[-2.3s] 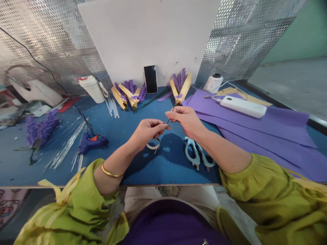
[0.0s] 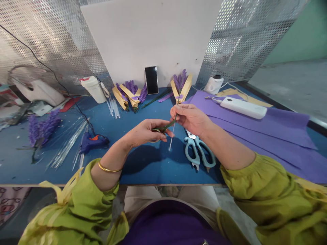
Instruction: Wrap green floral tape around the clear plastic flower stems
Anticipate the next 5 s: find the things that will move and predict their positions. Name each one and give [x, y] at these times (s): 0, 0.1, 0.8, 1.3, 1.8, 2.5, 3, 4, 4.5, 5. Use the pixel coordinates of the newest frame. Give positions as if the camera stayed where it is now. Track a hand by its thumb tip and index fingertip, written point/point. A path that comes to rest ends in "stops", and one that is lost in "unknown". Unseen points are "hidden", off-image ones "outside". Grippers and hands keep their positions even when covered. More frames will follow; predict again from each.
thin flower stem: [177, 112] [177, 112] [179, 107] [178, 106] [175, 107] [177, 107] [179, 103] [184, 102] [180, 107] [179, 108]
white tape roll ring: [157, 131] [157, 130] [154, 132] [158, 133] [153, 149] stops
green floral tape strip: [168, 126] [168, 125] [168, 119] [168, 122] [164, 124] [165, 122] [164, 118] [159, 115] [159, 117] [158, 117]
left hand: [168, 139]/[174, 125] [168, 137]/[174, 123] [164, 116]/[161, 123] [165, 119]/[163, 128] [166, 120]/[161, 128] [164, 120]/[160, 129] [163, 118]/[161, 128] [155, 115]/[152, 123] [154, 115]/[150, 123] [154, 116]/[148, 123]
right hand: [173, 108]/[176, 115] [173, 107]/[176, 115] [173, 104]/[177, 113] [172, 107]/[174, 115] [168, 109]/[171, 118] [170, 109]/[173, 115] [172, 107]/[171, 108] [172, 107]/[175, 108] stops

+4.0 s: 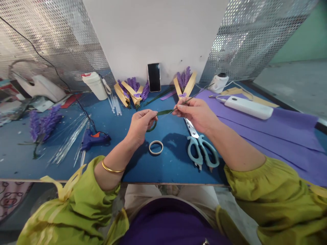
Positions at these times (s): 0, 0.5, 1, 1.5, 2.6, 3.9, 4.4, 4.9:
thin flower stem: [188, 100] [184, 105] [183, 106] [187, 104] [210, 92] [196, 97] [189, 104] [186, 107]
green floral tape strip: [162, 113] [162, 115] [161, 115] [164, 122] [169, 119] [178, 132] [176, 131] [173, 134]
left hand: [158, 113]/[155, 121] [157, 113]/[153, 121] [156, 114]/[150, 121] [161, 114]/[162, 119] [139, 108]/[140, 111] [112, 114]/[111, 111] [158, 106]/[162, 104] [181, 118]/[177, 130]
right hand: [175, 106]/[179, 106] [175, 108]/[177, 108] [176, 109]/[178, 109] [183, 106]/[184, 102] [207, 88]/[209, 85] [192, 100]/[192, 96] [185, 107]/[186, 103] [180, 115]/[181, 113]

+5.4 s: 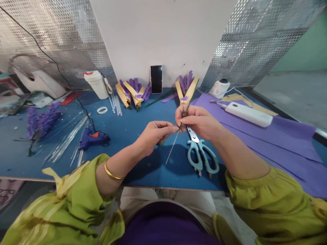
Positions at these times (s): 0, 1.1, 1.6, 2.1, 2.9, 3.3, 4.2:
thin flower stem: [184, 115] [181, 113] [180, 111] [180, 113] [179, 112] [181, 111] [180, 109]
green floral tape strip: [163, 140] [174, 128] [164, 140] [173, 127] [173, 124] [174, 129] [174, 127]
right hand: [179, 121]/[180, 119] [174, 117]/[182, 119] [175, 117]/[176, 118] [173, 117]/[178, 120] [175, 115]/[173, 116] [174, 117]/[180, 120] [171, 120]/[181, 122]

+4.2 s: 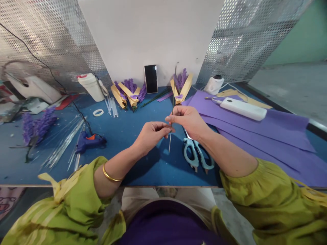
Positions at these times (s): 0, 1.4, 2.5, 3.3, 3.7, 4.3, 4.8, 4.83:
thin flower stem: [173, 107] [175, 105] [175, 105] [173, 103] [179, 98] [178, 97] [179, 97] [180, 95]
right hand: [165, 118]/[175, 120] [168, 114]/[171, 116] [167, 114]/[174, 118] [168, 112]/[169, 115] [166, 116]/[172, 120] stops

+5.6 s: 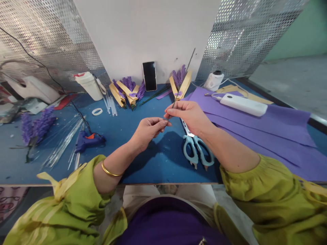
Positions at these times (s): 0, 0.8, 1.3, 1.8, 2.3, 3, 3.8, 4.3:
thin flower stem: [180, 90] [180, 90] [188, 89] [187, 90] [192, 91] [211, 86] [186, 90] [187, 87]
green floral tape strip: [165, 122] [154, 138] [154, 138] [154, 138] [155, 137] [166, 112] [164, 130] [159, 136]
left hand: [169, 121]/[170, 127] [168, 121]/[170, 126] [167, 120]/[172, 126] [167, 120]/[171, 124] [168, 121]/[172, 124] [150, 119]/[152, 114] [169, 120]/[166, 125] [171, 123]/[168, 127]
right hand: [166, 111]/[168, 114] [167, 108]/[167, 111] [169, 105]/[175, 111] [170, 105]/[173, 110] [169, 104]/[177, 113] [191, 86]/[195, 97] [169, 106]/[173, 113] [171, 105]/[177, 112]

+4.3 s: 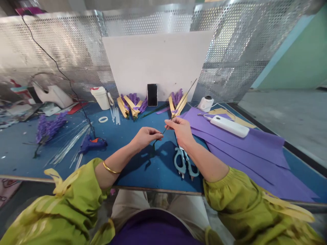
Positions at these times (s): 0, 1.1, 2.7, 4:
thin flower stem: [178, 108] [174, 112] [173, 113] hidden
left hand: [164, 135]/[162, 138] [167, 133]/[164, 135] [165, 139]/[159, 141] [157, 108]/[155, 110]

